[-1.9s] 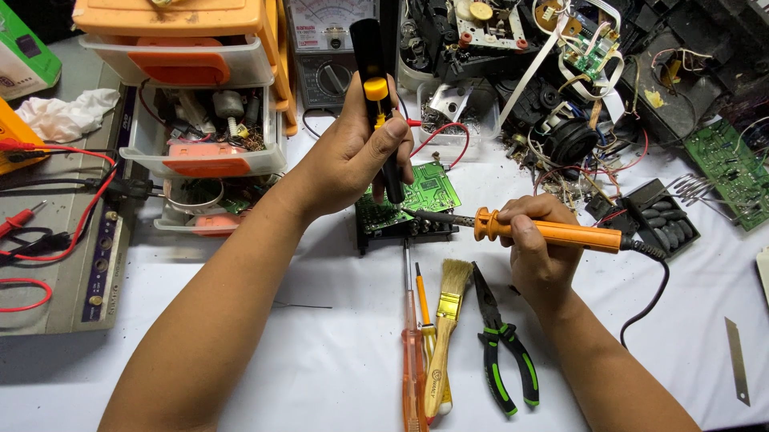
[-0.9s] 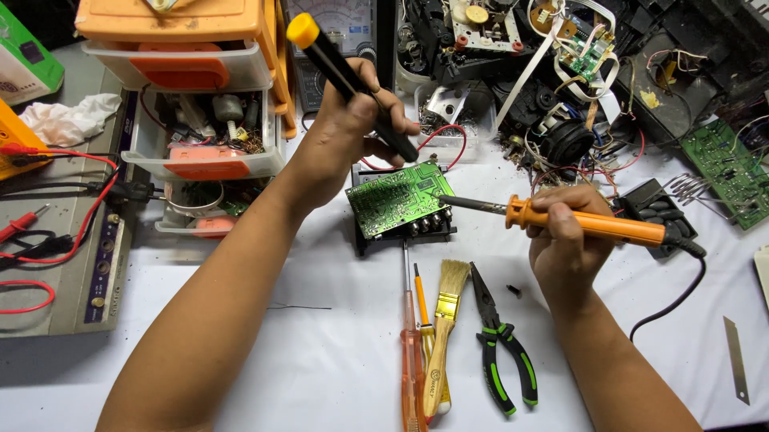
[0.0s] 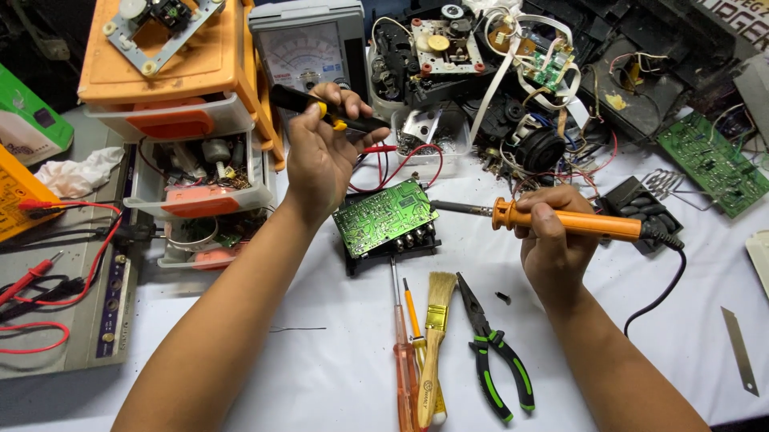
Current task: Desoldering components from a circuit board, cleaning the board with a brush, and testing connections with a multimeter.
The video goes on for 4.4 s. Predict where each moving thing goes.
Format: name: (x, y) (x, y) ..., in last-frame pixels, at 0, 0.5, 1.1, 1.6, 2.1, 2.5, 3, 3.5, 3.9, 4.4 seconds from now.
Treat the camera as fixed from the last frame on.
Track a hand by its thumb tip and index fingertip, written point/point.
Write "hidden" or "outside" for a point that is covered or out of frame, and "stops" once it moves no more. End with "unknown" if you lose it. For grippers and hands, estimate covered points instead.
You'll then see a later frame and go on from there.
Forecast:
black and yellow desoldering pump: (330, 115) (279, 70) (333, 307) (309, 283) (319, 74) (346, 66) (319, 234) (304, 257) (321, 266) (321, 266)
orange soldering iron: (537, 218) outside outside (759, 201) (763, 213) (752, 209) stops
wooden-handled paintbrush: (434, 342) (434, 342) (434, 342) (434, 342) (434, 342) (434, 342) (434, 342) (434, 342) (418, 351) (497, 221)
left hand: (315, 108)/(335, 100) (317, 87)/(303, 59) (322, 317)/(340, 297) (301, 298)/(320, 279) (351, 96)/(334, 71) (376, 87)/(360, 58) (314, 243)/(339, 223) (300, 273)/(307, 278) (337, 278)/(333, 234) (364, 262)/(333, 209)
right hand: (542, 205)/(531, 214) outside outside outside/(765, 195) outside outside (609, 301)/(612, 293) (462, 324)/(442, 312) (421, 336)/(416, 332) (464, 230)/(465, 216)

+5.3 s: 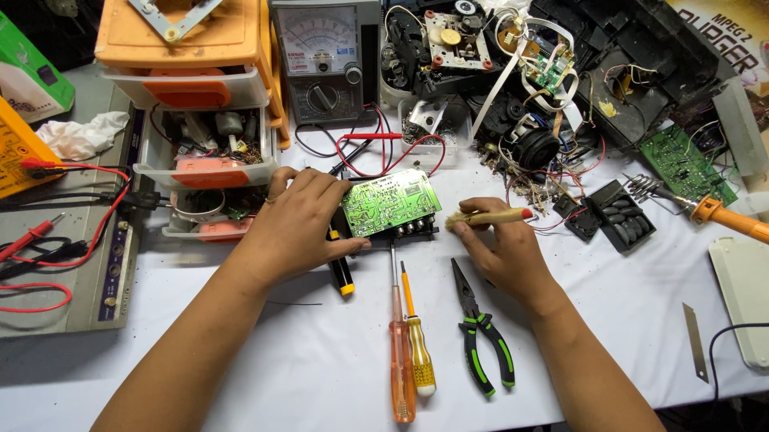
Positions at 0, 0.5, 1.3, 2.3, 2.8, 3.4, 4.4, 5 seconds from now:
wooden-handled paintbrush: (489, 217) (496, 207) (466, 157) (449, 151) (412, 172) (408, 161) (380, 184) (400, 171)
right hand: (455, 222)/(463, 206) (466, 217)/(474, 204) (444, 179)/(446, 157) (421, 179)/(423, 154) (400, 193)/(396, 167) (391, 193)/(392, 167) (357, 226)/(353, 195) (373, 216)/(369, 183)

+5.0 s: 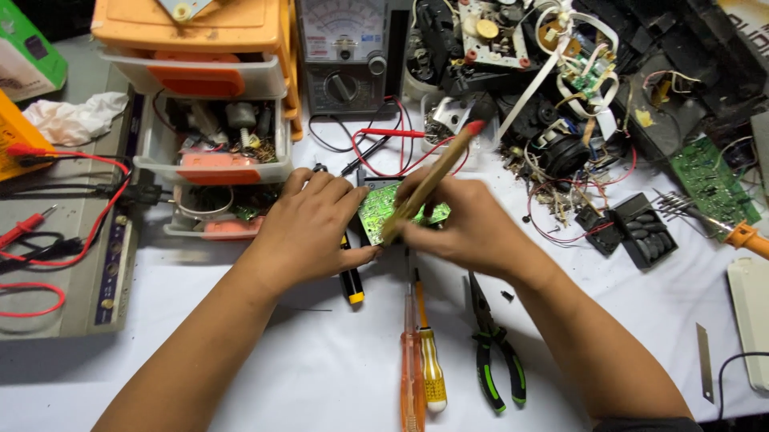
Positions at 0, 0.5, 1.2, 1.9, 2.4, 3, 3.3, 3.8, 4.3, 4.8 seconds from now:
wooden-handled paintbrush: (430, 181) (446, 162) (446, 165) (396, 151) (396, 148) (410, 150) (414, 161) (423, 161) (431, 146) (428, 162)
left hand: (373, 251)/(362, 193) (375, 252)/(364, 193) (382, 248)/(365, 186) (377, 251)/(356, 154) (380, 254)/(350, 144) (381, 250)/(365, 192) stops
right hand: (397, 226)/(395, 192) (424, 190)/(423, 165) (422, 197)/(425, 168) (381, 184)/(379, 160) (379, 183)/(381, 155) (394, 178)/(399, 153) (398, 187)/(398, 161) (392, 202)/(392, 168) (416, 174)/(415, 151) (405, 208)/(402, 176)

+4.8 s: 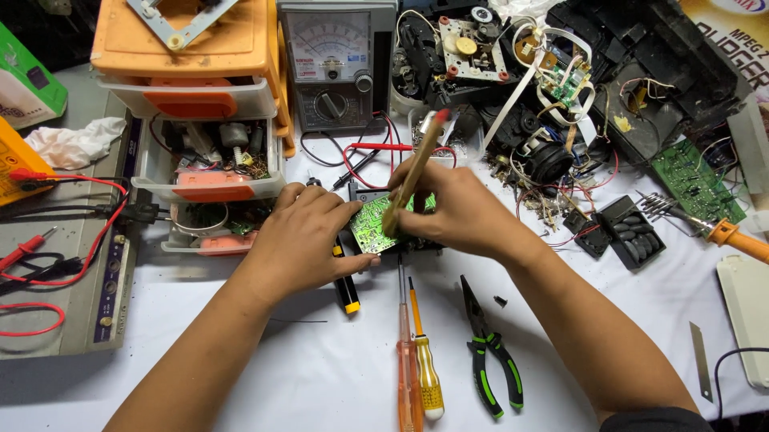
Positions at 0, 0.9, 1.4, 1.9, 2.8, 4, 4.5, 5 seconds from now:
wooden-handled paintbrush: (415, 173) (444, 151) (452, 152) (445, 168) (457, 190) (429, 221) (427, 208) (452, 177)
right hand: (394, 217)/(390, 187) (413, 181)/(419, 161) (440, 177)/(444, 154) (424, 202)/(426, 177) (441, 218)/(444, 192) (415, 230)/(419, 215) (401, 232)/(414, 210) (433, 200)/(439, 187)

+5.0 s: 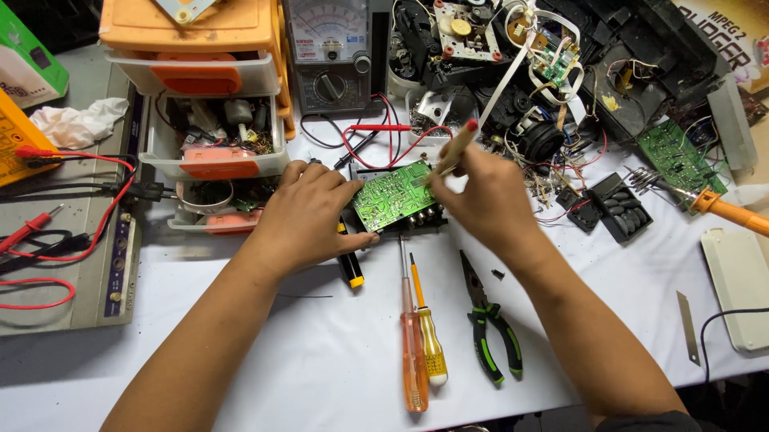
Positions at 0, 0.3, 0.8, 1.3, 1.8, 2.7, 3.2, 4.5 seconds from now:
wooden-handled paintbrush: (452, 152) (406, 178) (416, 143) (384, 155) (380, 142) (393, 144) (428, 134) (454, 132)
left hand: (374, 238)/(359, 187) (371, 239)/(358, 187) (374, 239)/(359, 187) (367, 240)/(359, 175) (368, 240)/(350, 145) (369, 241)/(358, 171) (368, 239)/(357, 198) (369, 239)/(359, 198)
right hand: (434, 176)/(439, 162) (382, 213)/(392, 184) (407, 175)/(409, 152) (368, 208)/(361, 174) (374, 177)/(372, 152) (378, 182)/(382, 156) (397, 173)/(405, 147) (431, 165)/(427, 143)

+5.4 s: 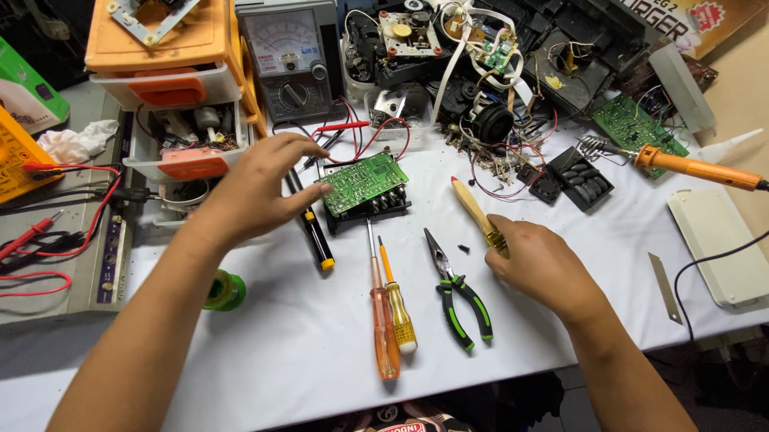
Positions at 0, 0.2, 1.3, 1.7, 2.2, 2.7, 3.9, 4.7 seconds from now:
red multimeter probe: (344, 126) (344, 126) (344, 126) (344, 126) (344, 126) (332, 108) (424, 112) (410, 132)
black multimeter probe: (324, 146) (324, 146) (324, 146) (324, 146) (324, 146) (323, 148) (326, 129) (321, 158)
left hand: (327, 187)/(327, 154) (307, 199)/(308, 167) (264, 281)/(271, 258) (294, 234)/(307, 212) (292, 222)/(307, 202) (286, 183)/(300, 174) (316, 139)/(320, 135) (324, 165)/(325, 156)
right hand: (491, 250)/(494, 221) (509, 247)/(512, 224) (693, 210)/(691, 215) (506, 215)/(502, 204) (357, 122)/(364, 123) (359, 110)/(361, 112) (410, 118)/(412, 112) (395, 138)/(397, 132)

